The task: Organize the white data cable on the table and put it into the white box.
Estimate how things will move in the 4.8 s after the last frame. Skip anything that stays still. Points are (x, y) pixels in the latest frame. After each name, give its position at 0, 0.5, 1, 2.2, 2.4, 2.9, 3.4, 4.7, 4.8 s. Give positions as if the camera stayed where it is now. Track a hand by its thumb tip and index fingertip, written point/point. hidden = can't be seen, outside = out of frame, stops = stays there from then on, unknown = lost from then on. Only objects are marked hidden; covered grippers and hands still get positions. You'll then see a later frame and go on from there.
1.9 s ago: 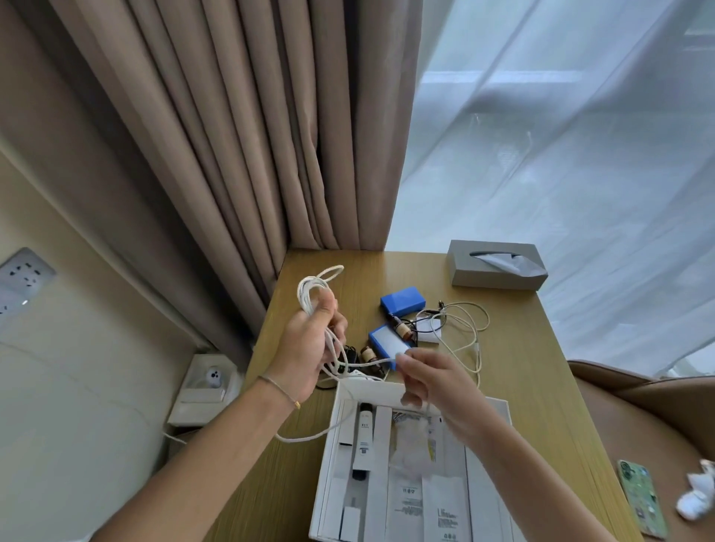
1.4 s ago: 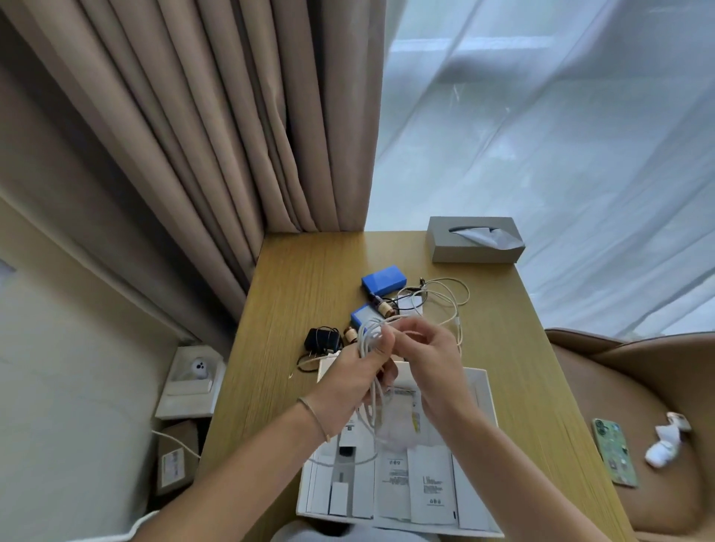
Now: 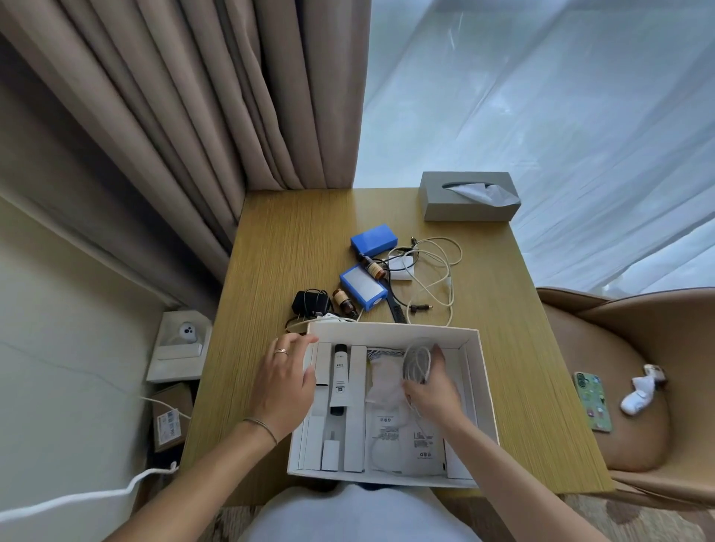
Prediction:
white data cable: (418, 367) (408, 375) (400, 393) stops
off-white data cable: (427, 266) (427, 266) (427, 266) (291, 246) (301, 301) (321, 318) (258, 229) (378, 357) (385, 364)
left hand: (308, 367)/(315, 340) (303, 342)/(309, 332) (313, 305)/(301, 323) (169, 149)/(192, 165) (233, 186)/(252, 201) (355, 215)/(342, 254) (163, 137)/(186, 164) (363, 277)/(359, 307) (351, 285)/(353, 310)
right hand: (405, 384)/(429, 341) (416, 358)/(433, 383) (379, 309)/(369, 310) (430, 275)/(421, 289) (411, 243)/(399, 256) (358, 234)/(369, 266) (417, 252)/(410, 271) (348, 342)/(336, 312) (362, 347)/(347, 329)

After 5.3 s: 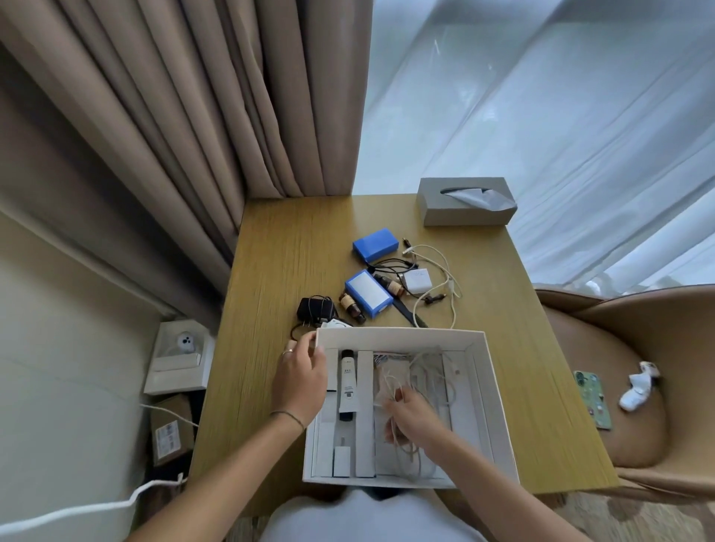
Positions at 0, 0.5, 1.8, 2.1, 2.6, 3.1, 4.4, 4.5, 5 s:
off-white data cable: (400, 422) (386, 405) (375, 395) stops
white data cable: (440, 285) (440, 285) (444, 289) (467, 276) (529, 242) (445, 186) (369, 213) (369, 219) (327, 215)
left hand: (318, 344)/(319, 333) (322, 349)/(319, 335) (421, 285)/(436, 281) (438, 271)/(452, 261) (516, 208)/(525, 163) (468, 143)/(470, 180) (415, 235)/(410, 200) (395, 216)/(402, 231) (339, 178)/(337, 209)
right hand: (387, 401)/(387, 408) (398, 410)/(399, 414) (461, 288)/(461, 296) (483, 248)/(480, 257) (524, 168)/(517, 179) (486, 114)/(460, 119) (377, 202)/(376, 202) (379, 203)/(381, 204) (367, 318)/(364, 345)

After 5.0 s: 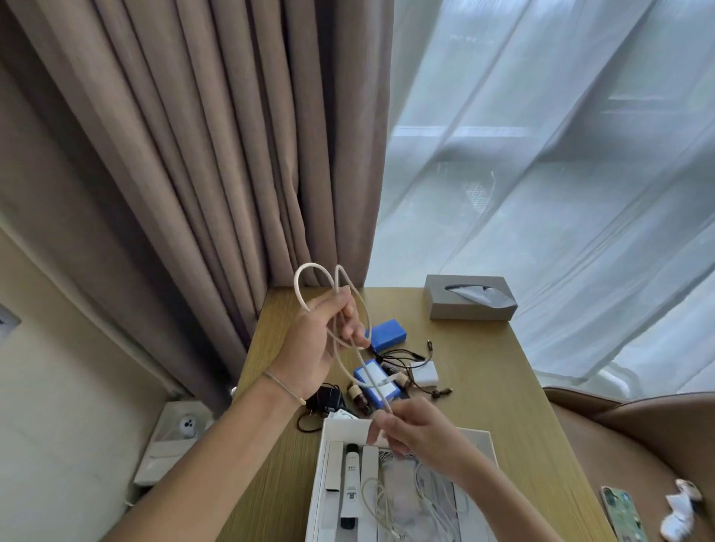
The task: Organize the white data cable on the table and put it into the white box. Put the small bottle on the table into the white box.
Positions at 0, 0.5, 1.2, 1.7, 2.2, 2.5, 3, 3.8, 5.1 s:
white data cable: (341, 318) (351, 378) (385, 449) (367, 452) (393, 475) (384, 521) outside outside outside
small amber bottle: (359, 398) (359, 398) (359, 398) (359, 398) (359, 398) (359, 398) (359, 398) (359, 398) (357, 374)
left hand: (352, 290)/(349, 316) (358, 341)/(353, 373) (369, 378)/(389, 395) (370, 422)/(380, 403) (393, 430)/(399, 437) (371, 437)/(375, 434) (331, 452)/(340, 433) (332, 394)/(344, 395) (359, 384)/(354, 378)
right hand: (371, 412)/(367, 439) (426, 388)/(414, 388) (369, 415)/(350, 407) (373, 436)/(354, 405) (385, 515)/(374, 445) outside/(389, 523) outside/(385, 524) (411, 433)/(400, 408) (405, 370)/(399, 371)

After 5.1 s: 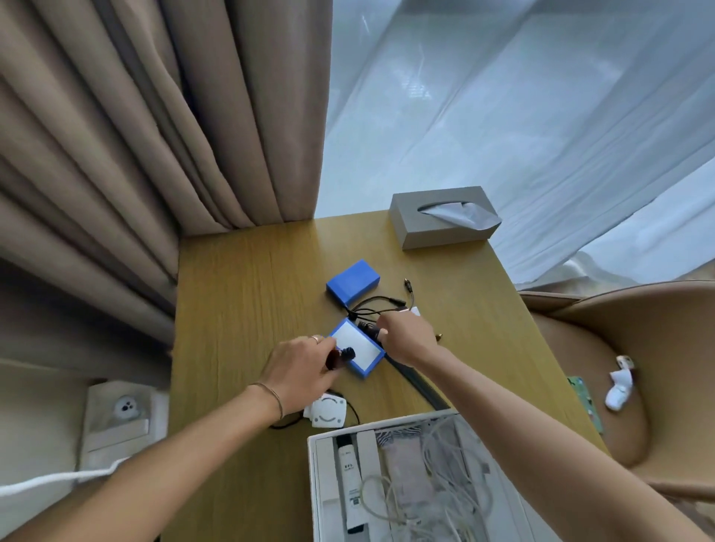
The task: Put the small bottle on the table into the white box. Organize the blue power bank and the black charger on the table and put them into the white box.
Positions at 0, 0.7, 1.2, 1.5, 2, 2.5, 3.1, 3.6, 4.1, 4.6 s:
small amber bottle: (336, 356) (330, 372) (360, 441) (361, 489) (377, 537) outside outside outside stops
small amber bottle: (374, 333) (374, 328) (398, 412) (410, 535) outside outside stops
left hand: (339, 367)/(332, 360) (335, 375)/(332, 355) (370, 428)/(364, 421) (369, 467)/(368, 464) (390, 516)/(371, 487) outside/(418, 525) (445, 539)/(422, 529) (415, 416)/(414, 418) (354, 352)/(353, 337) (379, 368)/(355, 321)
right hand: (390, 328)/(380, 328) (387, 330)/(388, 332) (380, 411)/(390, 408) (391, 527)/(396, 516) outside (437, 456)/(428, 463) (465, 464)/(449, 465) (449, 355)/(434, 357) (390, 304)/(380, 314) (388, 298)/(377, 303)

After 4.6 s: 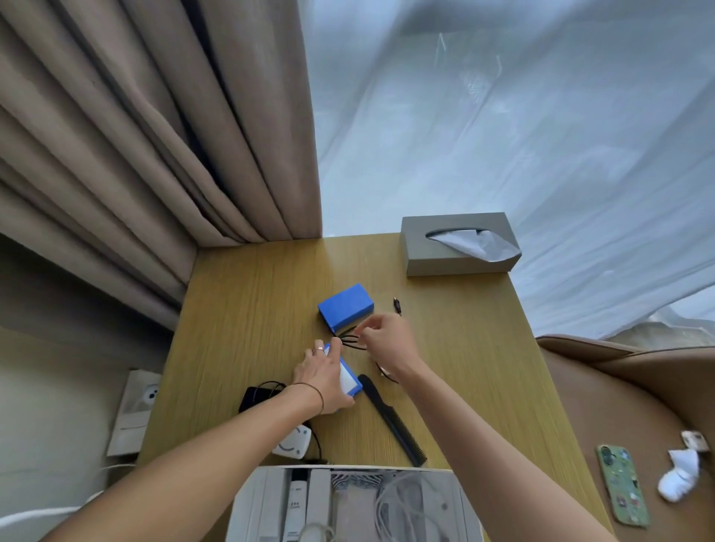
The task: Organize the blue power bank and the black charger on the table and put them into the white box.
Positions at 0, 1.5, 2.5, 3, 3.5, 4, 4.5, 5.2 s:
blue power bank with white label: (343, 374) (251, 490) (329, 541) outside outside (395, 523) (385, 525) (388, 528)
left hand: (353, 401)/(337, 348) (208, 536)/(290, 461) (290, 496)/(296, 485) (299, 515)/outside (324, 516)/(342, 531) (303, 498)/(325, 506) (321, 516)/(339, 507) (280, 504)/(288, 496)
right hand: (365, 329)/(355, 332) (334, 393)/(321, 447) (343, 528)/(320, 523) (374, 522)/(384, 509) outside/(402, 494) (366, 519)/(423, 490) outside/(404, 495) outside/(400, 496)

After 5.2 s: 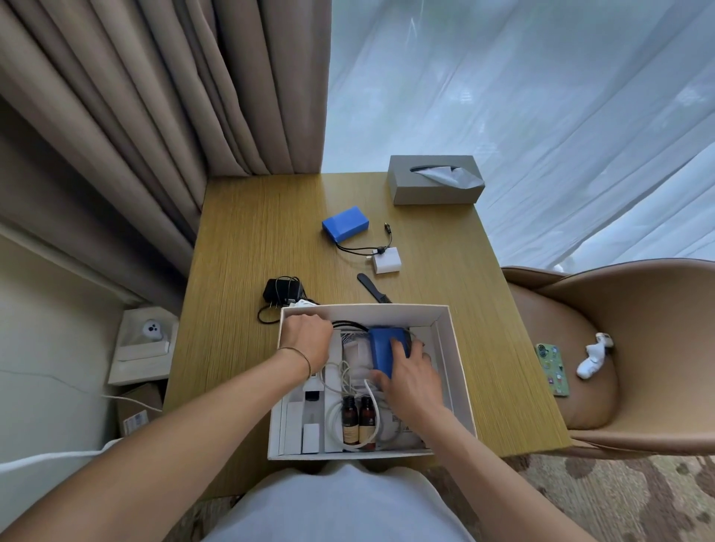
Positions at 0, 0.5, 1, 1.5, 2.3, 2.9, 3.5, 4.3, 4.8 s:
black charger with cord: (281, 291) (281, 291) (282, 288) (294, 292) (257, 250) (269, 252) (278, 252) (333, 312) (310, 296)
left hand: (309, 342)/(314, 340) (331, 301)/(326, 307) (255, 290)/(276, 268) (277, 300)/(294, 277) (264, 257)/(257, 238) (290, 259)/(275, 235) (284, 257)/(289, 245) (323, 289)/(340, 289) (306, 282)/(307, 279)
right hand: (374, 368)/(396, 338) (370, 327)/(372, 303) (328, 295)/(324, 283) (325, 307)/(320, 300) (270, 278)/(263, 268) (343, 264)/(321, 284) (401, 308)/(402, 337) (362, 300)/(374, 330) (334, 317)/(333, 349)

